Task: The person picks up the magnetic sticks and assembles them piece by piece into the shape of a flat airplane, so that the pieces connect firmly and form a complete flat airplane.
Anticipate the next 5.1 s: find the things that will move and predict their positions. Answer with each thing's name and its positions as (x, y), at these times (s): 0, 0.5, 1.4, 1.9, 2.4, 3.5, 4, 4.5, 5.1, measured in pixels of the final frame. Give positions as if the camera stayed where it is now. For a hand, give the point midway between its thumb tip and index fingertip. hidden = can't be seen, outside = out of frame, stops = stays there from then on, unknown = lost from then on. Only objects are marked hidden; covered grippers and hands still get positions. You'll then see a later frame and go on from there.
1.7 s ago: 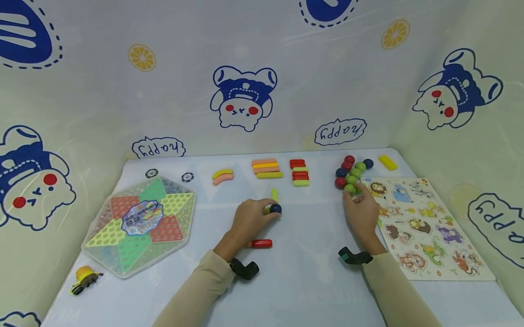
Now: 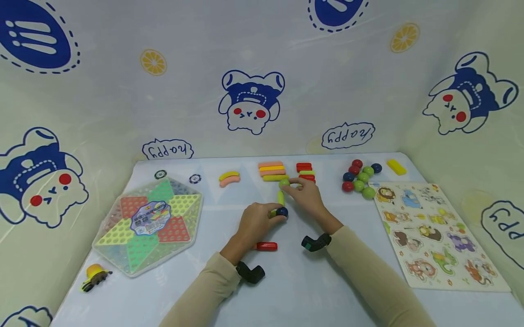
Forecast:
green magnetic ball: (284, 183) (282, 186) (280, 187) (265, 188) (265, 188) (265, 188) (264, 189) (267, 189) hidden
curved pink magnetic stick: (230, 181) (230, 181) (230, 181) (230, 181) (229, 180) (251, 170) (280, 179) stops
magnetic stick assembly with blue ball: (282, 213) (282, 212) (282, 212) (282, 213) (270, 214) (266, 214) stops
left hand: (283, 214) (283, 214) (283, 214) (282, 215) (270, 216) (266, 215) (266, 216) (266, 212) (267, 189)
right hand: (284, 184) (281, 186) (281, 185) (261, 171) (238, 177) (258, 172) (286, 183) stops

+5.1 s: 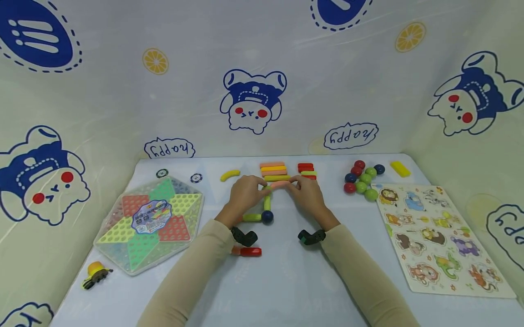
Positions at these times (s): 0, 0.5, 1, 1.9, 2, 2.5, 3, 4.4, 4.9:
red magnetic ball: (350, 188) (350, 188) (350, 188) (351, 190) (341, 190) (293, 190) stops
left hand: (267, 190) (273, 188) (275, 191) (273, 188) (274, 188) (273, 187) (270, 187) (291, 189) (293, 191)
right hand: (285, 184) (301, 183) (321, 184) (346, 187) (336, 189) (290, 191) (290, 190) (314, 188) (294, 172)

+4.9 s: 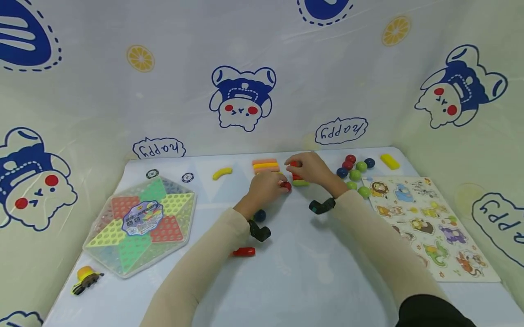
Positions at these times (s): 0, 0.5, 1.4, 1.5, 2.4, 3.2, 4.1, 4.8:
long yellow magnetic stick: hidden (269, 174) (303, 175) (307, 182) (292, 200) (288, 199) stops
green magnetic ball: (350, 195) (350, 195) (350, 195) (350, 195) (350, 195) (340, 199) (298, 227) (293, 222)
right hand: (286, 168) (278, 175) (311, 182) (315, 189) (293, 215) (332, 193) (293, 226) (289, 222)

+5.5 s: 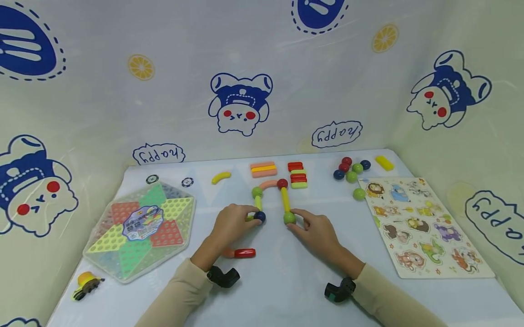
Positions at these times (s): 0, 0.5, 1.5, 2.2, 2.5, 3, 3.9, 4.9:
short light green magnetic stick: (300, 185) (300, 185) (300, 186) (275, 218) stops
left hand: (258, 219) (258, 219) (258, 219) (258, 219) (258, 219) (257, 221) (248, 255) (249, 256)
right hand: (287, 221) (293, 203) (302, 190) (277, 221) (279, 220) (278, 219) (311, 182) (360, 195)

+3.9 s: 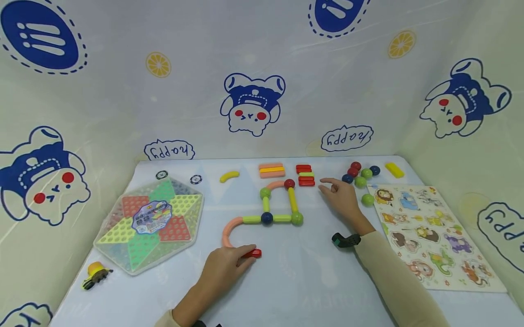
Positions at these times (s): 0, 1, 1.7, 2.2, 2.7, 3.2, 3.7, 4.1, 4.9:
green magnetic ball: (368, 200) (365, 199) (299, 220) (268, 248) stops
short red magnetic stick: (307, 183) (307, 183) (307, 183) (307, 183) (307, 183) (306, 184) (308, 184) (313, 188) (300, 232)
left hand: (254, 255) (255, 255) (254, 256) (254, 254) (254, 253) (254, 255) (254, 255) (255, 254) (266, 251)
right hand: (319, 185) (368, 201) (295, 224) (267, 251) (272, 240) (311, 184) (311, 188) (315, 192) (302, 240)

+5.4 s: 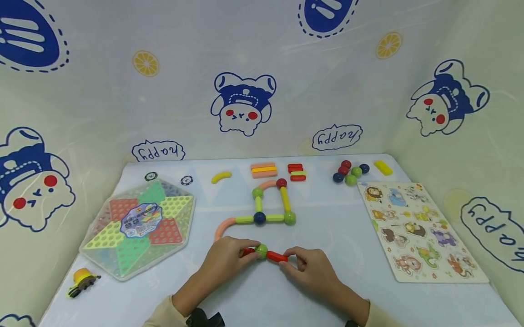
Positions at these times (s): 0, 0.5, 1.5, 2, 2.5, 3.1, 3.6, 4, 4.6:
short red magnetic stick: (278, 257) (264, 269) stops
green magnetic ball: (351, 180) (351, 180) (351, 180) (350, 179) (351, 178) (347, 187) (283, 249) (264, 290) (263, 292)
right hand: (281, 263) (265, 282) (264, 276) (343, 178) (350, 175) (346, 188) (282, 253) (264, 294) (262, 297)

